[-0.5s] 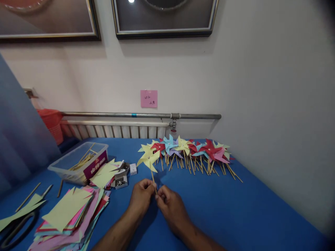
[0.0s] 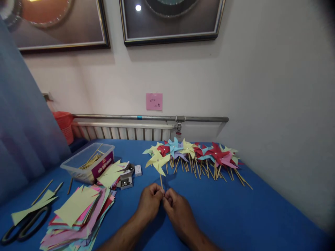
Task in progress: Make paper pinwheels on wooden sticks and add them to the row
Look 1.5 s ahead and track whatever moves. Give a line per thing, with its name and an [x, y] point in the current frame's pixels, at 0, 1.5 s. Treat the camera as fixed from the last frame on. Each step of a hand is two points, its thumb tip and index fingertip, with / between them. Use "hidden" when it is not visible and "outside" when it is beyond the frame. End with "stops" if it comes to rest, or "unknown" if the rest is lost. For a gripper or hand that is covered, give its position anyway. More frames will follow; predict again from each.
yellow paper pinwheel on a wooden stick: [158, 162] [208, 152]
left hand: [164, 189]/[162, 196] [165, 200]/[165, 205]
right hand: [164, 196]/[166, 203] [212, 173]/[214, 179]

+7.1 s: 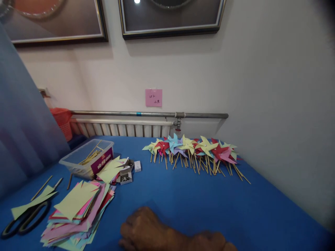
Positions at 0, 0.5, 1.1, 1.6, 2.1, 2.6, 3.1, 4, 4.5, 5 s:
pale yellow paper square with diagonal cuts: [77, 199] [77, 199] [77, 199] [81, 194] [116, 159] [152, 187] [157, 193] [157, 194] [158, 198] [159, 196]
right hand: [117, 249]/[128, 235] [118, 249]/[130, 235] [136, 247]/[137, 240] [140, 243]/[142, 244] [144, 206]/[147, 213] [168, 180]/[169, 180] [167, 180]/[163, 182] [160, 190]/[157, 186] [160, 192]/[154, 189] [159, 191]/[156, 189]

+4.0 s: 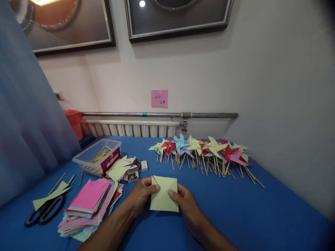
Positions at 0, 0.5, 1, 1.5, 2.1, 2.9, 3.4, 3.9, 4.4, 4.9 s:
pale yellow paper square with diagonal cuts: [164, 193] [166, 197] [167, 195] [169, 195] [169, 195] [169, 195] [167, 194] [166, 196] [166, 200] [165, 203]
left hand: [163, 187]/[166, 184] [164, 189]/[167, 187] [163, 185]/[158, 188] [159, 184]/[159, 187] [161, 190]/[166, 193] [161, 190]/[164, 194] [160, 183]/[158, 191] [165, 194]/[164, 194] [165, 193]/[161, 190] [162, 188]/[160, 183]
right hand: [168, 189]/[164, 185] [167, 191]/[161, 189] [167, 190]/[163, 189] [167, 191]/[164, 189] [167, 190]/[164, 191] [167, 189]/[163, 191] [166, 191]/[163, 190] [166, 193]/[162, 191] [165, 196]/[160, 195] [164, 200]/[159, 201]

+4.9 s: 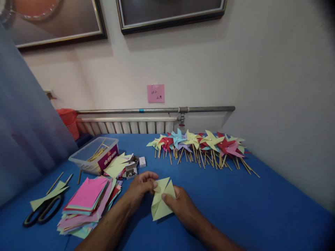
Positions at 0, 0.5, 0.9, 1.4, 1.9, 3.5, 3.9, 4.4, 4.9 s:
pale yellow paper square with diagonal cuts: [163, 197] [162, 204] [161, 193] [164, 186] [166, 187] [167, 187] stops
left hand: [159, 183]/[158, 178] [160, 203]/[162, 193] [160, 191]/[158, 183] [164, 186]/[159, 179] [165, 186]/[160, 181] [156, 180]/[158, 183] [159, 187]/[165, 189] [160, 189]/[166, 192] [160, 189]/[165, 193]
right hand: [162, 194]/[157, 195] [161, 201]/[158, 204] [165, 184]/[161, 190] [164, 183]/[160, 180] [165, 183]/[162, 181] [164, 186]/[161, 183] unknown

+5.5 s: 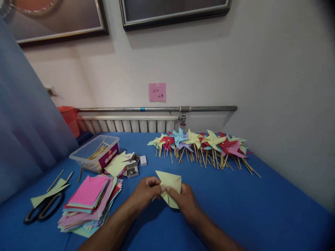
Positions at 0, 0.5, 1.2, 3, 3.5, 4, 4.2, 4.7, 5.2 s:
left hand: [167, 185]/[162, 190] [167, 188]/[164, 189] [160, 180]/[158, 177] [162, 179]/[160, 179] [160, 183]/[166, 183] [161, 186]/[166, 187] [162, 187]/[167, 186] [159, 181]/[163, 185] [162, 186]/[167, 190]
right hand: [165, 186]/[163, 186] [164, 188]/[161, 188] [164, 192]/[162, 193] unknown

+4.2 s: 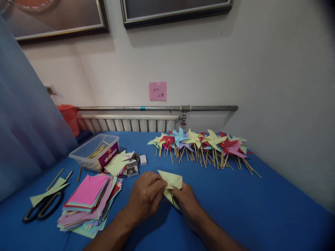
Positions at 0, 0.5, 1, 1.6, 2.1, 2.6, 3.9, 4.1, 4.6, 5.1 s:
pale yellow paper square with diagonal cuts: [170, 185] [169, 186] [171, 187] [171, 187] [170, 185] [166, 187] [162, 193] [160, 190] [163, 184] [166, 185]
left hand: [162, 186]/[167, 186] [158, 181]/[163, 184] [162, 186]/[167, 189] [164, 186]/[166, 188] [160, 183]/[164, 185] [163, 182]/[158, 172] [160, 196]/[165, 189] [159, 192]/[162, 184] [162, 182]/[159, 174] [165, 181]/[162, 176]
right hand: [165, 186]/[161, 183] [166, 186]/[162, 185] [165, 186]/[162, 185] [166, 182]/[163, 185] [165, 185]/[161, 183] [165, 186]/[161, 182] [163, 194]/[159, 193] [163, 188]/[162, 190] [162, 185]/[162, 180] [164, 182]/[163, 180]

